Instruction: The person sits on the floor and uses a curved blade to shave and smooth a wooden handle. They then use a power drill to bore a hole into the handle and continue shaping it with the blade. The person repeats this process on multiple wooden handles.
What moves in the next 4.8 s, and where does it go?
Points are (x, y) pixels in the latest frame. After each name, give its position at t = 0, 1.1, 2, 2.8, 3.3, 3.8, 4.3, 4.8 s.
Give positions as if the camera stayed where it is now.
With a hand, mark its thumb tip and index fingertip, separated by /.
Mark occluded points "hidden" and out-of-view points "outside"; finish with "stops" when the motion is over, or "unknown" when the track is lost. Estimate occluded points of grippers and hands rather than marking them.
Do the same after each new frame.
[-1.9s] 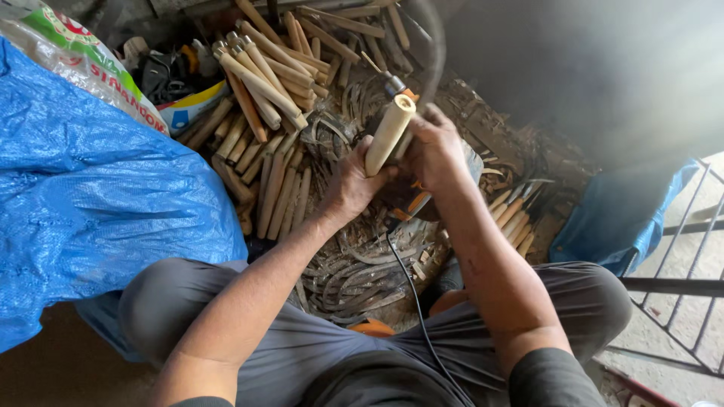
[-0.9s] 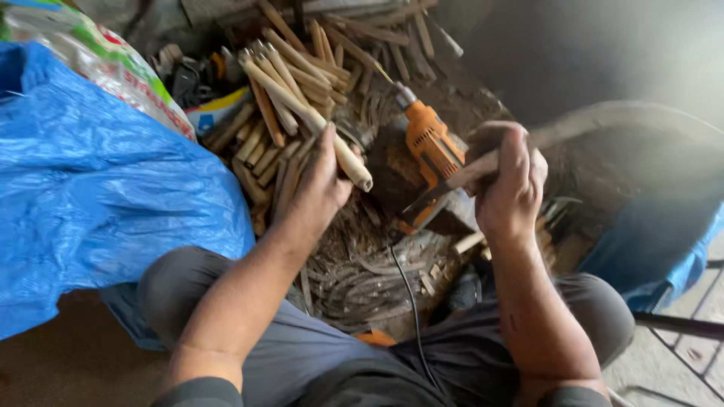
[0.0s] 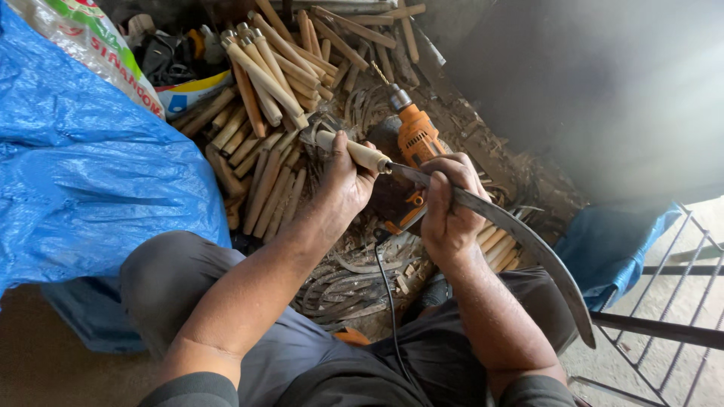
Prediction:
pale wooden handle: (353, 151) (369, 100) (395, 157) (382, 156) (357, 197) (353, 222) (358, 234) (373, 212)
curved sickle blade: (523, 233) (496, 92) (509, 174) (502, 123) (448, 52) (449, 68) (447, 102) (440, 125)
left hand: (334, 132)/(356, 143) (376, 113)/(373, 87) (400, 159)/(405, 147) (383, 168)/(384, 145) (375, 181)/(385, 165) (385, 210)/(375, 209) (390, 210)/(386, 204) (397, 212)/(387, 214)
right hand: (440, 172)/(430, 166) (424, 48)/(417, 54) (445, 143)/(442, 144) (449, 119)/(444, 124) (442, 64)/(428, 57) (481, 42)/(440, 63) (492, 43)/(456, 67) (484, 79)/(442, 98)

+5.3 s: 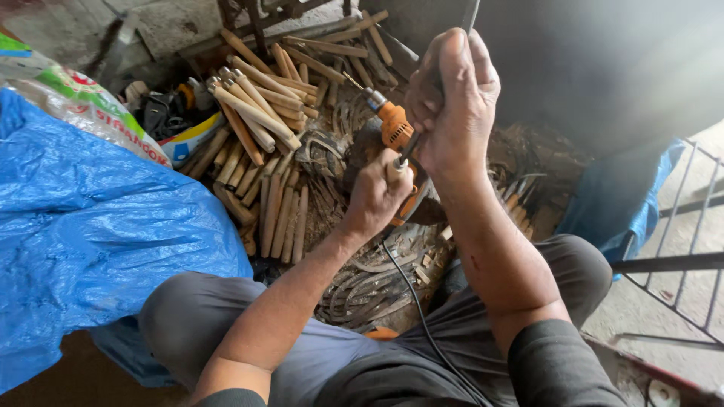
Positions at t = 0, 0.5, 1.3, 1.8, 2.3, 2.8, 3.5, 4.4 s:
pale wooden handle: (394, 175) (404, 129) (409, 149) (407, 175) (396, 214) (398, 186) (420, 114) (393, 186)
curved sickle blade: (452, 57) (505, 55) (483, 43) (474, 58) (467, 54) (487, 59) (509, 75) (477, 42)
left hand: (414, 171)/(403, 181) (424, 117)/(412, 132) (430, 156)/(419, 148) (431, 173)/(421, 176) (434, 190)/(422, 196) (424, 177)/(410, 189) (452, 100)/(440, 110) (430, 161)/(415, 167)
right hand: (464, 41)/(436, 67) (482, 20)/(482, 37) outside/(471, 30) (500, 13)/(464, 33) (482, 62)/(439, 67) (451, 83)/(422, 89) (572, 38)/(553, 53) (491, 39)/(460, 56)

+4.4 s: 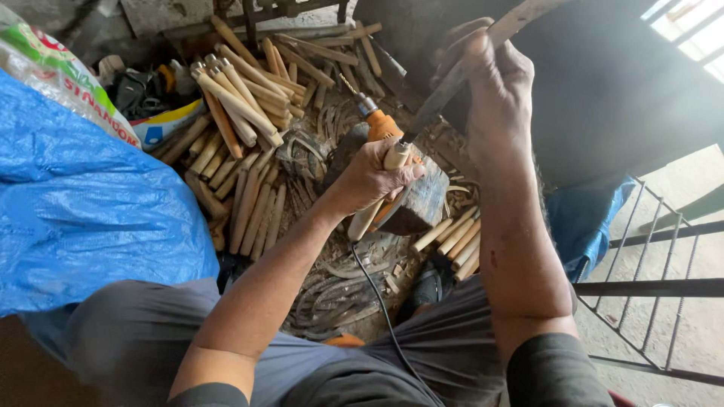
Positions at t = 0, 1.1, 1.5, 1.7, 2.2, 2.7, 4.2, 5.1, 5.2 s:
pale wooden handle: (380, 187) (402, 130) (379, 130) (364, 150) (324, 146) (311, 157) (324, 153) (378, 153) (376, 159)
curved sickle blade: (475, 54) (441, 96) (412, 51) (368, 30) (316, 1) (301, 13) (397, 82) (457, 95) (438, 104)
left hand: (418, 165)/(403, 171) (425, 122)/(409, 140) (404, 126)/(394, 135) (376, 127)/(376, 117) (333, 143)/(334, 119) (316, 149)/(316, 120) (338, 143)/(326, 151) (399, 140)/(388, 153) (397, 139)/(390, 144)
right hand: (489, 53)/(458, 66) (494, 52)/(485, 46) (400, 63)/(398, 60) (397, 112)/(400, 65) (304, 182)/(308, 175) (291, 199)/(293, 188) (436, 51)/(396, 91) (433, 104)/(437, 120) (422, 94)/(425, 111)

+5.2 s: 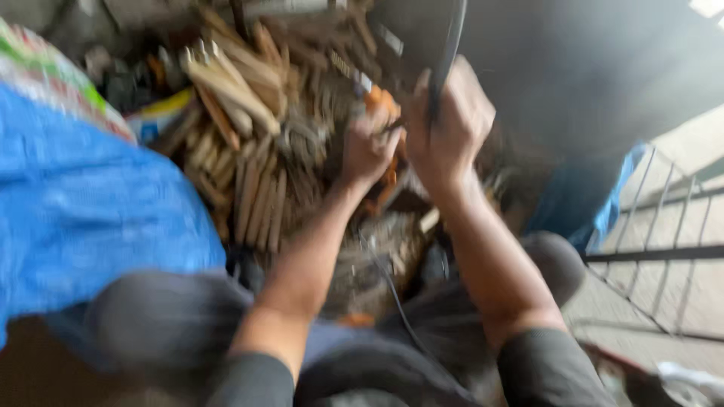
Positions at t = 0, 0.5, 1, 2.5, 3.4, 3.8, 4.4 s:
pale wooden handle: (377, 139) (311, 145) (289, 142) (213, 141) (240, 149) (266, 164) (296, 195)
curved sickle blade: (443, 68) outside outside hidden (219, 34) (259, 22) (314, 34)
small dark carving knife: hidden hidden hidden hidden (310, 135) (325, 128) (382, 149)
left hand: (398, 115)/(391, 122) (341, 94)/(338, 74) (272, 86)/(288, 85) (179, 100)/(217, 107) (211, 93)/(249, 84) (246, 104)/(279, 93) (286, 137)/(317, 128)
right hand: (425, 57)/(429, 77) (328, 151)/(325, 114) (275, 182)/(276, 171) (313, 224)/(319, 219) (301, 150)/(304, 141) (329, 149)/(331, 115) (369, 148)/(373, 138)

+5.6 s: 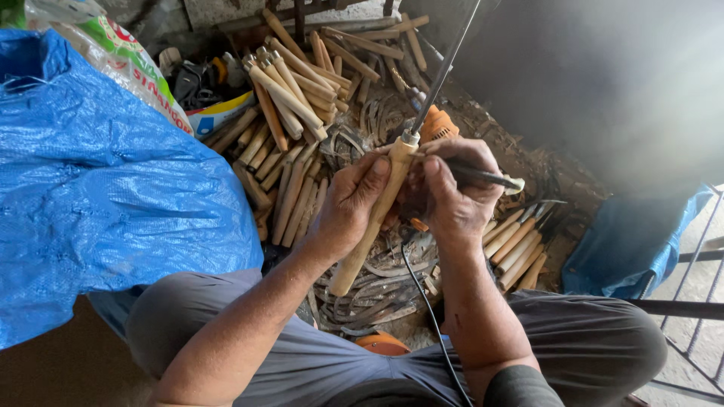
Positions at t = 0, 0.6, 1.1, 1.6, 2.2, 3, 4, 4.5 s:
pale wooden handle: (373, 215) (373, 217) (372, 218) (371, 219) (369, 218) (329, 177) (469, 141) (555, 230)
curved sickle blade: (446, 64) (447, 69) (446, 75) (449, 75) (447, 68) hidden hidden (593, 190)
left hand: (379, 164)/(411, 155) (384, 161)/(412, 158) (383, 164)/(413, 167) (385, 163)/(414, 167) (383, 162)/(414, 163) (335, 133)/(346, 113) (371, 150)/(362, 112) (356, 148)/(360, 139)
right hand: (431, 166)/(438, 158) (427, 162)/(436, 154) (430, 164)/(440, 154) (432, 164)/(441, 153) (427, 165)/(436, 155) (335, 216)/(346, 213) (448, 165)/(452, 153) (534, 226)/(535, 231)

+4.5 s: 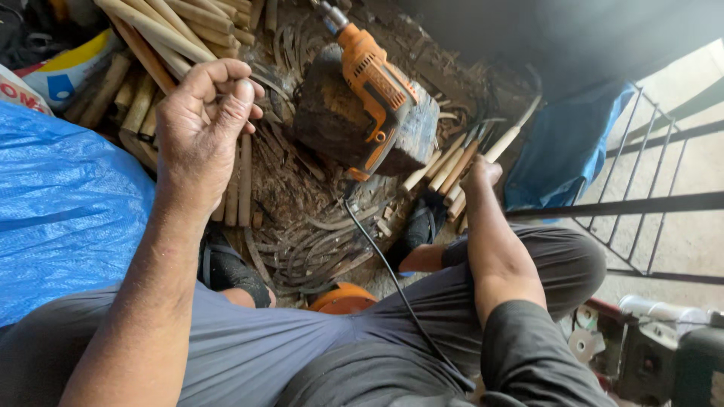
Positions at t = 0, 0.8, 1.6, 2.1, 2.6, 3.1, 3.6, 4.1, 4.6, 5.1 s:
pale wooden handle: (498, 149) (476, 181) stops
curved sickle blade: (533, 99) (489, 119) stops
wooden handle with metal ferrule: hidden hidden (245, 166) (254, 43) (279, 52) outside (267, 34) (281, 57) (264, 25) outside
left hand: (247, 88)/(251, 74) (209, 100)/(203, 95) (245, 178)/(232, 182) (211, 89)/(209, 71) (189, 26)/outside (280, 54)/(267, 7) (257, 45)/(264, 19) (255, 55)/(271, 43) (251, 43)/(263, 16) (249, 45)/(255, 9)
right hand: (477, 148)/(479, 152) (329, 101)/(330, 93) (272, 191)/(272, 182) (324, 72)/(316, 66) (385, 101)/(375, 78) (339, 129)/(336, 87) (356, 135)/(338, 102) (342, 144)/(334, 103) (336, 145)/(332, 105) (315, 156)/(318, 118)

